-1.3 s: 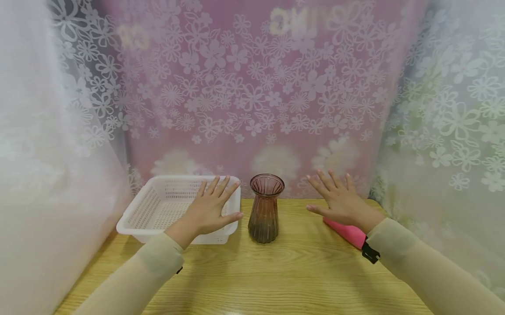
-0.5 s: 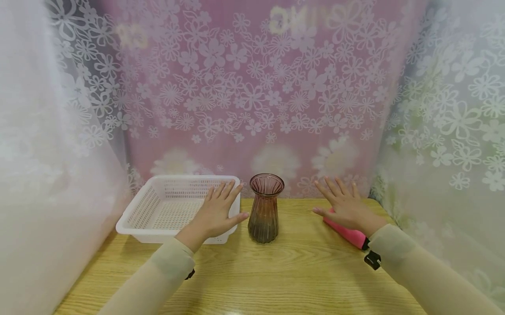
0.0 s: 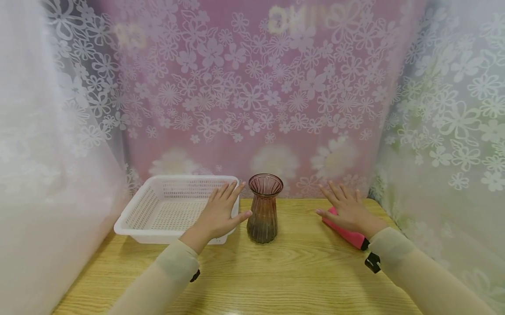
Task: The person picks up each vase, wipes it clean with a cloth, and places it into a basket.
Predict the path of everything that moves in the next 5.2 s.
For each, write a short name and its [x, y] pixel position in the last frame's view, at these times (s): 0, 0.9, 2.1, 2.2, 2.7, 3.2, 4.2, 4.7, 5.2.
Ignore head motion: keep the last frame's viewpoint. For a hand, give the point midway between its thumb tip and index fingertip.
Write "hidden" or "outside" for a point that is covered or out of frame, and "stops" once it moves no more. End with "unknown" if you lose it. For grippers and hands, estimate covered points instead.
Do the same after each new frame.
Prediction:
left hand: [253, 196] [258, 189] [262, 181] [262, 180] [261, 180] [262, 182] stops
right hand: [323, 198] [328, 201] [334, 206] unknown

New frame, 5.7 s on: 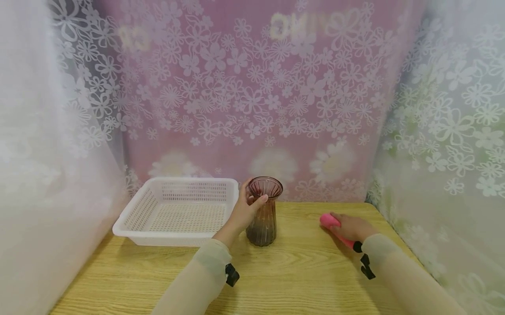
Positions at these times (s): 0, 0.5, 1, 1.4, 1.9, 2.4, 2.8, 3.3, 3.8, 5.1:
pink cloth with black trim: [339, 231] [340, 224] [331, 214] [321, 208] [308, 203] [293, 203] [284, 203] [280, 201] [280, 202] [276, 209]
right hand: [335, 219] [334, 210] [323, 200] [316, 192] [309, 185] [301, 186] [297, 188] [296, 187] [295, 189] [284, 196]

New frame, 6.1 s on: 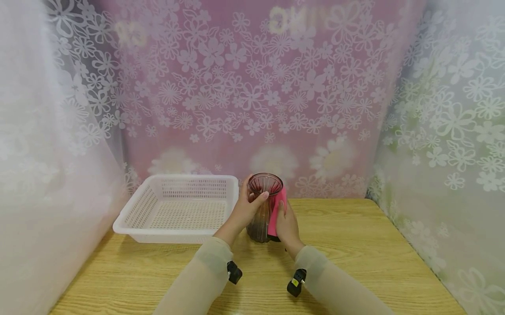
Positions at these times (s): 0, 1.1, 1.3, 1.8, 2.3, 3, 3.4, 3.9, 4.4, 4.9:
pink cloth with black trim: [277, 213] [279, 225] [280, 225] [283, 224] [288, 218] [294, 206] [295, 198] [291, 197] [281, 198] [278, 196]
right hand: [287, 196] [286, 208] [285, 207] [288, 207] [295, 201] [303, 189] [307, 181] [303, 179] [297, 181] [296, 182]

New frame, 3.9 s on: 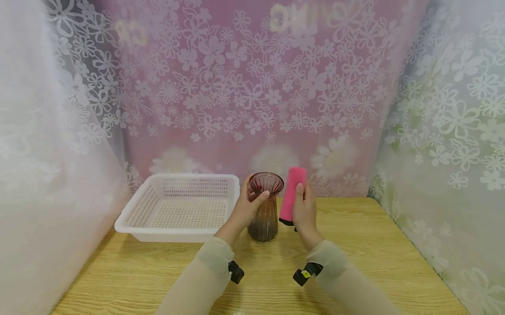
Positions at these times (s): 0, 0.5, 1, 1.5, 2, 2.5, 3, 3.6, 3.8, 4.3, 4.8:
pink cloth with black trim: [292, 196] [282, 198] [279, 196] [278, 199] [275, 203] [276, 207] [276, 211] [276, 216] [277, 219] [278, 224] [281, 225]
right hand: [304, 179] [298, 180] [297, 181] [294, 185] [289, 188] [288, 191] [288, 194] [287, 199] [287, 200] [285, 207] [286, 208]

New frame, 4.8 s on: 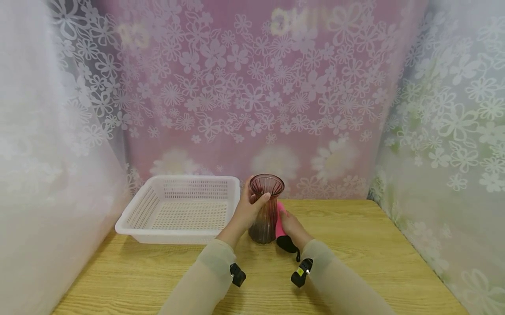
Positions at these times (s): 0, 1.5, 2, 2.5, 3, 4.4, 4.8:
pink cloth with black trim: [281, 227] [296, 201] [293, 195] [291, 193] [288, 195] [283, 197] [281, 200]
right hand: [286, 209] [305, 184] [307, 178] [309, 177] [305, 179] [299, 183] [298, 184]

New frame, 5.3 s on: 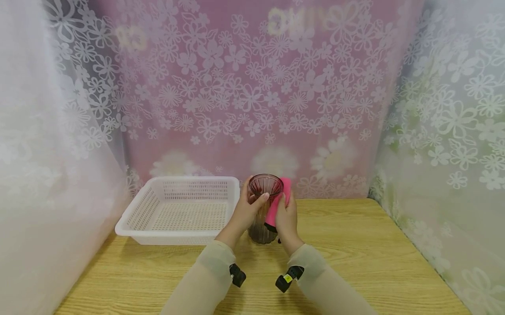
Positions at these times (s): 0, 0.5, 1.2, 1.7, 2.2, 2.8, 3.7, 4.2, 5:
pink cloth with black trim: [277, 204] [276, 207] [277, 213] [278, 217] [280, 222] [280, 227] [284, 228] [288, 223] [296, 213]
right hand: [290, 186] [288, 188] [285, 195] [287, 198] [286, 204] [286, 209] [288, 209] [294, 205] [304, 195]

